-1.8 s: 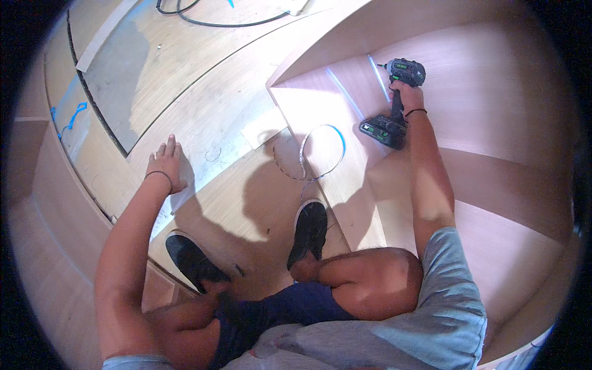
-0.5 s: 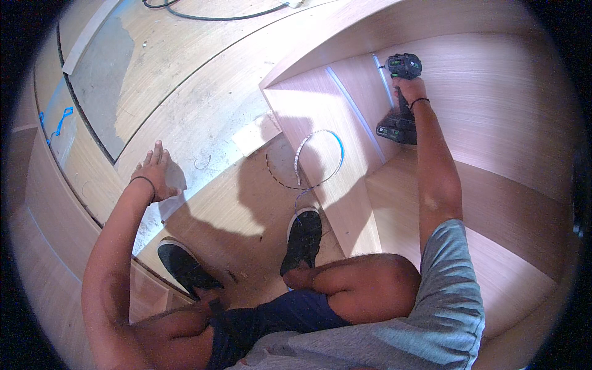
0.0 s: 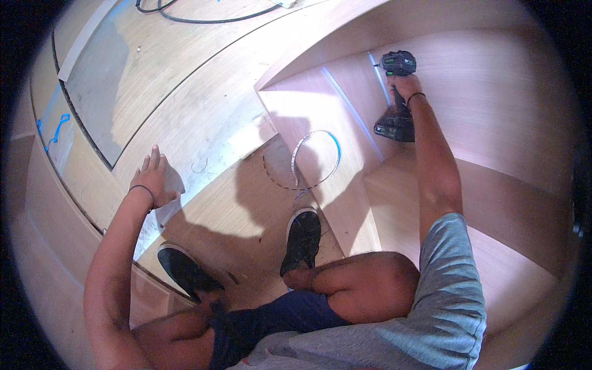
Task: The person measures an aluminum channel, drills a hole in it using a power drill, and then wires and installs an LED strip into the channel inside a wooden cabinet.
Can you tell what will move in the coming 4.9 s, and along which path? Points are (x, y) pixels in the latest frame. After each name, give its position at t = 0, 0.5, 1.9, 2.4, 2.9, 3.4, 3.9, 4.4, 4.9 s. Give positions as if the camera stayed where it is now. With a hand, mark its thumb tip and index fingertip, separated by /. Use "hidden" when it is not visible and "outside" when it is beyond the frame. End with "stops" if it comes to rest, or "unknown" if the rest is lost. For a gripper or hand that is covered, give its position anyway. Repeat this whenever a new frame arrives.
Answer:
black and green cordless drill: (398, 96) (402, 95) (399, 97) (399, 96) (397, 97) (391, 105) (412, 149) (389, 172) (392, 181)
right hand: (389, 80)/(390, 82) (390, 80)/(392, 83) (388, 84)/(390, 83) (389, 84)/(391, 84) (386, 82)/(389, 84) (385, 91)/(388, 94) (409, 134)/(409, 122) (382, 166)/(382, 151) (386, 185)/(388, 164)

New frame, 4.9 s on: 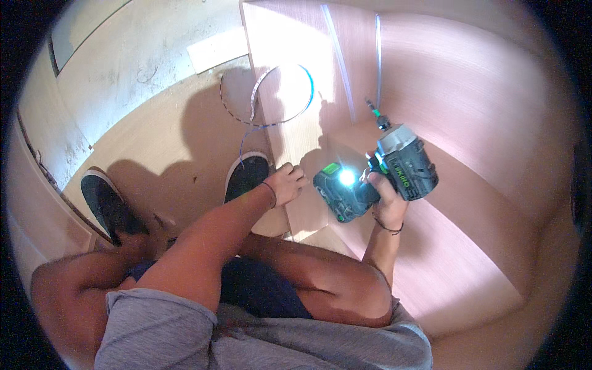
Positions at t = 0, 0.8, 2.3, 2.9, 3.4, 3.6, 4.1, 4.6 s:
black and green cordless drill: (381, 176) (374, 170) (381, 168) (382, 171) (425, 131) (420, 140) (407, 138) (403, 138)
small dark screw: hidden (310, 174) (320, 82) (345, 67) (423, 76) (421, 96) (416, 107) (413, 107)
left hand: (293, 192)/(292, 189) (304, 185)/(304, 181) (323, 64)/(321, 63) (341, 61)/(346, 72) (213, 41)/(187, 23) (203, 61)/(178, 31) (201, 64)/(178, 33) unknown
right hand: (374, 178)/(384, 154) (366, 175)/(374, 150) (367, 176)/(373, 147) (376, 169)/(379, 144) (434, 105)/(430, 105) (430, 113)/(428, 114) (423, 119)/(422, 119) (419, 120)/(418, 120)

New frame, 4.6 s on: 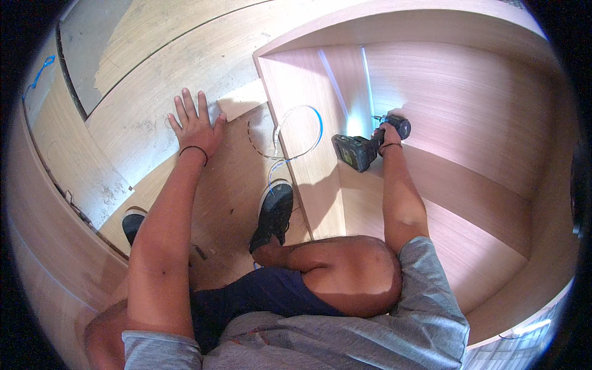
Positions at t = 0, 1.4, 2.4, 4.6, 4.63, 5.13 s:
black and green cordless drill: (372, 142) (373, 143) (374, 140) (366, 124) (366, 124) (340, 137)
right hand: (381, 125)/(380, 126) (380, 125)/(380, 125) (383, 124)/(381, 124) (381, 118)/(382, 119) (381, 118)/(383, 119) (359, 117)/(353, 112)

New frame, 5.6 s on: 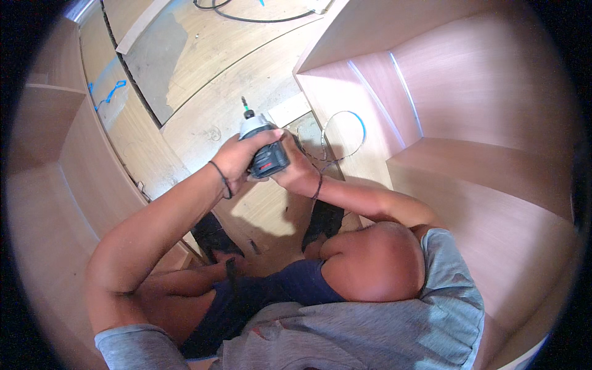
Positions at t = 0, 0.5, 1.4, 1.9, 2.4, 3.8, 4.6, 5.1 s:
black and green cordless drill: (263, 148) (212, 131) stops
LED strip with blue backing and wires: (335, 137) (333, 134) (355, 112) (329, 105) (331, 113) (327, 92) stops
left hand: (278, 131)/(276, 137) (221, 134)/(209, 122) (326, 165)/(322, 153) (307, 116)/(309, 123) (289, 74)/(307, 77) (314, 98)/(308, 82) stops
right hand: (265, 167)/(271, 132) (330, 144)/(321, 137) (436, 64)/(424, 57) (384, 92)/(386, 75) (332, 90)/(327, 79) (339, 88)/(332, 91) (339, 92)/(331, 93) (337, 94)/(330, 95)

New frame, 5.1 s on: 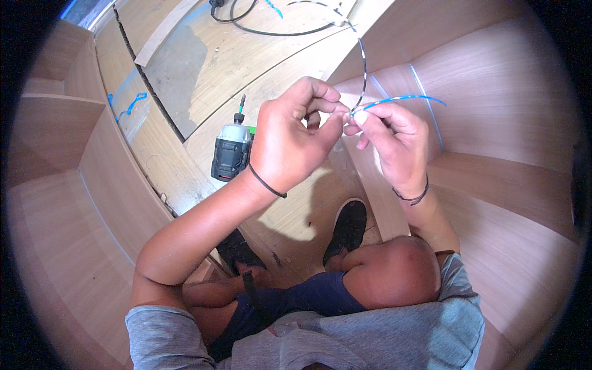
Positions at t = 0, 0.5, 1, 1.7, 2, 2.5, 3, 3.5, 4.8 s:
left hand: (339, 118)/(332, 100) (343, 116)/(331, 104) (342, 115)/(332, 101) (345, 115)/(332, 100) (344, 117)/(331, 103) (341, 111)/(319, 98) (341, 116)/(329, 101) (341, 118)/(322, 103) (340, 111)/(344, 109)

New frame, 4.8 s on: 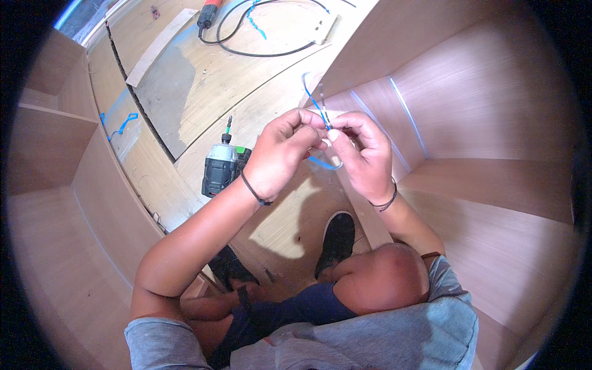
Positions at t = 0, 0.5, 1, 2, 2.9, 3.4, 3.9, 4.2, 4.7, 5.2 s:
LED strip with blue backing and wires: (331, 139) (329, 148) (329, 155) (326, 146) (339, 134) (325, 121) (303, 116) (299, 124) (298, 124) (329, 172)
left hand: (319, 128)/(324, 126) (309, 106)/(311, 107) (308, 107)/(313, 111) (314, 119)/(316, 118) (323, 134)/(330, 133) (300, 102)/(303, 104) (271, 68)/(277, 60) (261, 67)/(271, 61) (270, 70)/(280, 71) (336, 166)/(335, 173)
right hand: (336, 134)/(338, 126) (334, 139)/(319, 133) (329, 147)/(319, 147) (334, 145)/(330, 147) (359, 117)/(355, 122) (352, 134)/(349, 141) (341, 145)/(335, 125) (327, 173)/(305, 149) (318, 166)/(307, 160) (323, 134)/(317, 118)

